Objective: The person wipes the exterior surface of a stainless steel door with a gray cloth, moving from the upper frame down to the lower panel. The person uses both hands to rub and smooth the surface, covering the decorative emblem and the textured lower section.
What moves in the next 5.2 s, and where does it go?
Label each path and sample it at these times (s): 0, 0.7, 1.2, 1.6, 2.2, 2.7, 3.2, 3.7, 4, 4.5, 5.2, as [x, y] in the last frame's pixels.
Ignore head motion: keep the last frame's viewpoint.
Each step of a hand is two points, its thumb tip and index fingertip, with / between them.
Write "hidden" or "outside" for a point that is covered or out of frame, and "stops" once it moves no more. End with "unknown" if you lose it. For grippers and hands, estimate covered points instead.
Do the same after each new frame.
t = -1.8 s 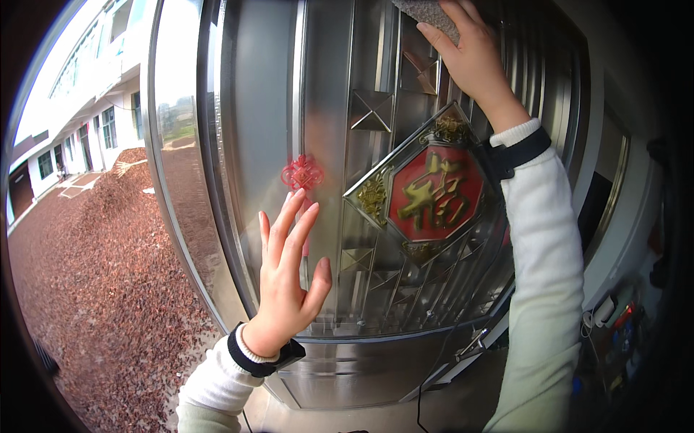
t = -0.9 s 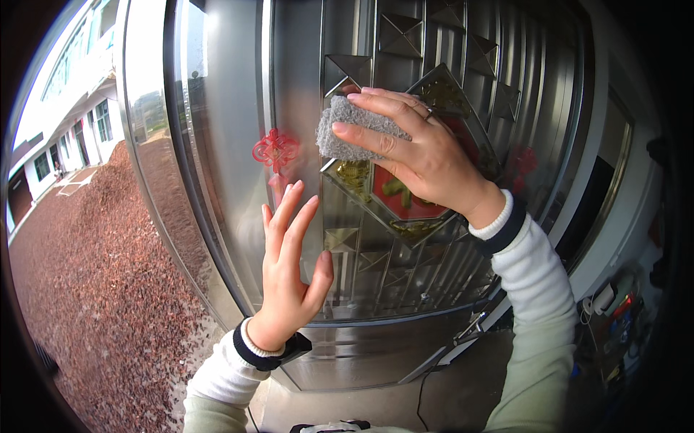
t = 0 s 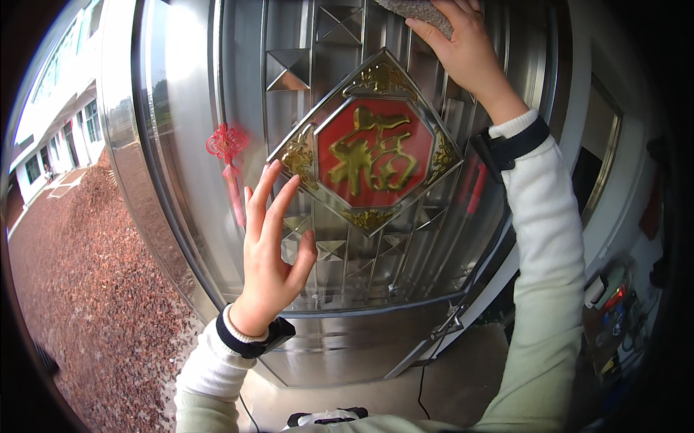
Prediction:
gray cloth: [421, 11] [416, 85] [371, 205] [379, 193] [347, 188] [329, 249] [304, 241] [261, 258] [187, 270] [199, 265] [258, 268]
left hand: [299, 234]/[297, 178] [309, 256]/[307, 208] [306, 277]/[302, 230] [292, 291]/[288, 246] [286, 292]/[281, 251] [310, 285]/[290, 248] [312, 263]/[287, 226] [259, 265]/[237, 240] [195, 272]/[171, 263] [211, 271]/[184, 263] [264, 281]/[235, 262]
right hand: [419, 25]/outside [426, 105]/[414, 59] [383, 218]/[353, 213] [392, 203]/[361, 195] [360, 204]/[332, 188] [341, 263]/[316, 250] [310, 266]/[319, 223] [301, 274]/[291, 236] [308, 282]/[288, 257] [309, 288]/[287, 265] [309, 293]/[289, 273]

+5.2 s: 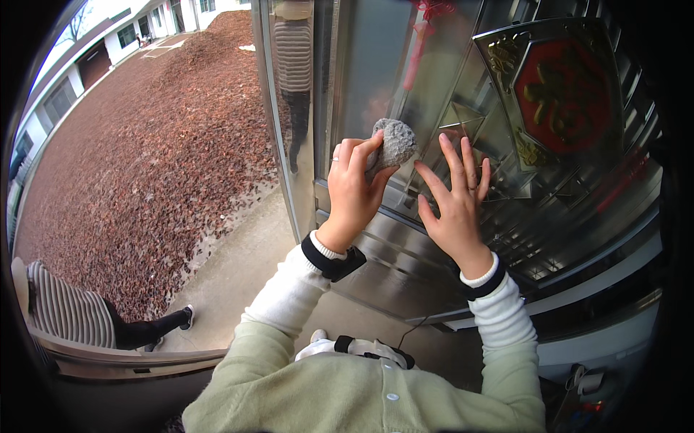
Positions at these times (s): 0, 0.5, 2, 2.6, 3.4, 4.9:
gray cloth: [391, 146] [280, 73] [324, 143] [388, 161] [440, 162] [571, 196]
left hand: [388, 163]/[372, 129] [288, 89]/[266, 62] [340, 151]/[311, 141] [389, 176]/[376, 152] [437, 179]/[434, 153] [554, 202]/[580, 189]
right hand: [425, 196]/[418, 166] [430, 196]/[420, 165] [439, 233]/[436, 203] [444, 244]/[444, 214] [458, 250]/[465, 219] [508, 267]/[530, 241]

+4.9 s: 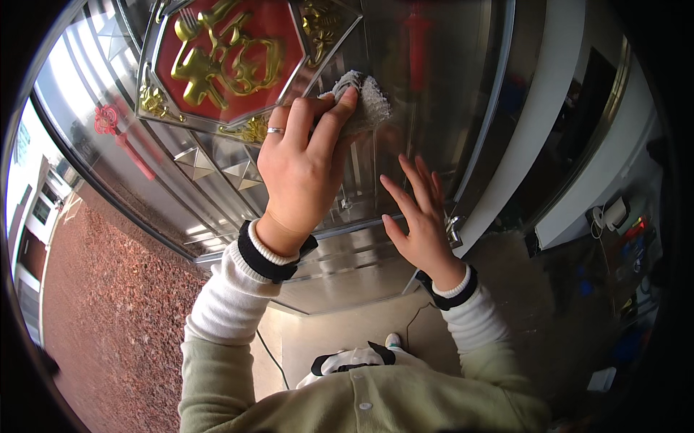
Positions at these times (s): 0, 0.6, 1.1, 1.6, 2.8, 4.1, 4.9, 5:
gray cloth: [356, 105] [368, 140] [395, 106] [423, 71] hidden hidden hidden hidden
left hand: [347, 130]/[352, 90] [355, 167]/[367, 125] outside [399, 101]/[425, 60] unknown
right hand: [389, 217]/[382, 178] [396, 209]/[394, 168] [397, 212]/[393, 168] [431, 196]/[433, 154] [487, 76]/[482, 32] [509, 33]/[508, 2] [472, 157]/[477, 128] [472, 157]/[477, 130]

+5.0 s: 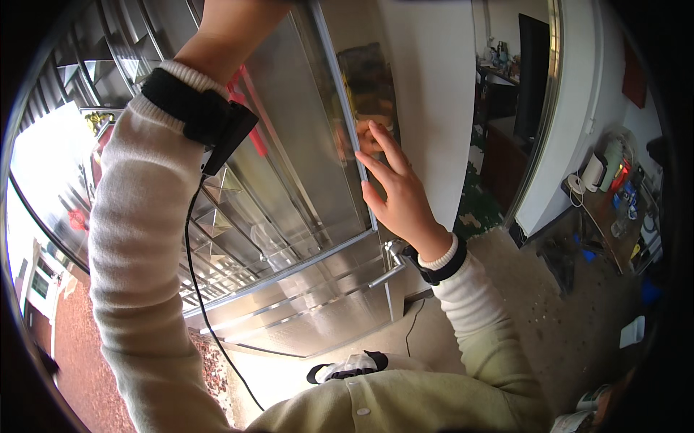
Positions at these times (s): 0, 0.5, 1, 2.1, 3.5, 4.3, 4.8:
gray cloth: hidden hidden [409, 111] [379, 152] [400, 225] [347, 230] [306, 246]
left hand: outside [353, 26]/[368, 2] [389, 131]/[406, 104] [348, 155]/[358, 114] [283, 291]/[288, 273] [258, 305]/[259, 286] [247, 319]/[244, 301]
right hand: [367, 181]/[359, 152] [368, 191]/[358, 165] [399, 203]/[395, 181] [378, 146]/[404, 112] [392, 226]/[416, 212] [337, 235]/[358, 218] [303, 253]/[307, 235]

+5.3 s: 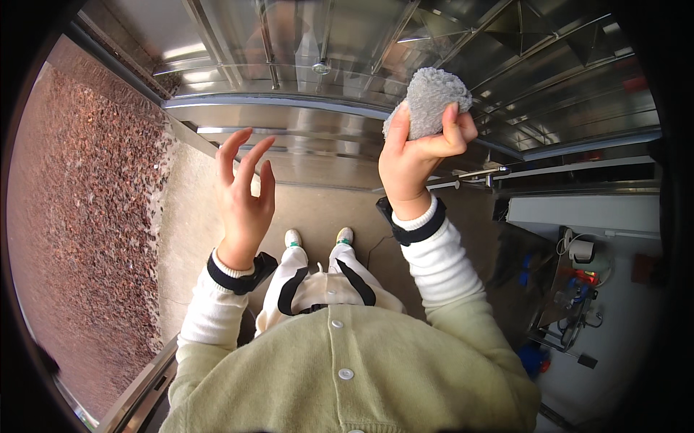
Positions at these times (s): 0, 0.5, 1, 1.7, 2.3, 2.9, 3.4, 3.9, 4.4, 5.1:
gray cloth: [429, 104] [369, 81] [252, 95] [247, 36] [185, 110] [215, 123] [204, 139] [212, 125] [173, 123] [173, 124]
left hand: [263, 164]/[271, 140] [237, 171]/[238, 148] [260, 153]/[219, 113] [262, 157]/[221, 112] [258, 162]/[242, 123] [217, 176]/[212, 160] [209, 161]/[201, 137] [225, 147]/[205, 128] [185, 134]/[153, 121] [180, 131]/[158, 126]
right hand: [400, 107]/[450, 99] [344, 93]/[376, 64] [267, 118]/[235, 87] [260, 59]/[228, 4] [212, 120]/[169, 104] [229, 135]/[199, 135] [206, 158]/[203, 122] [209, 144]/[218, 108] [264, 149]/[247, 118] [288, 159]/[275, 110]

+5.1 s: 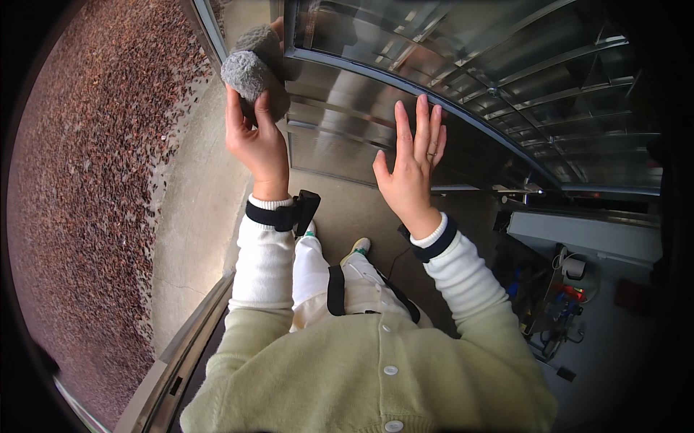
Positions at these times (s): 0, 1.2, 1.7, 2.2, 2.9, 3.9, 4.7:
gray cloth: [253, 84] [386, 114] [455, 136] [490, 152] [487, 145] [538, 188] [520, 188]
left hand: [262, 95]/[231, 82] [389, 129]/[379, 106] [448, 152]/[460, 129] [478, 164]/[497, 141] [464, 154]/[470, 141] [487, 187]/[510, 170] [458, 193]/[478, 169]
right hand: [384, 152]/[398, 102] [464, 197]/[484, 163] [478, 205]/[498, 175] [490, 180]/[511, 164] [471, 160]/[519, 152] [528, 186]/[553, 192] [515, 185]/[532, 194]

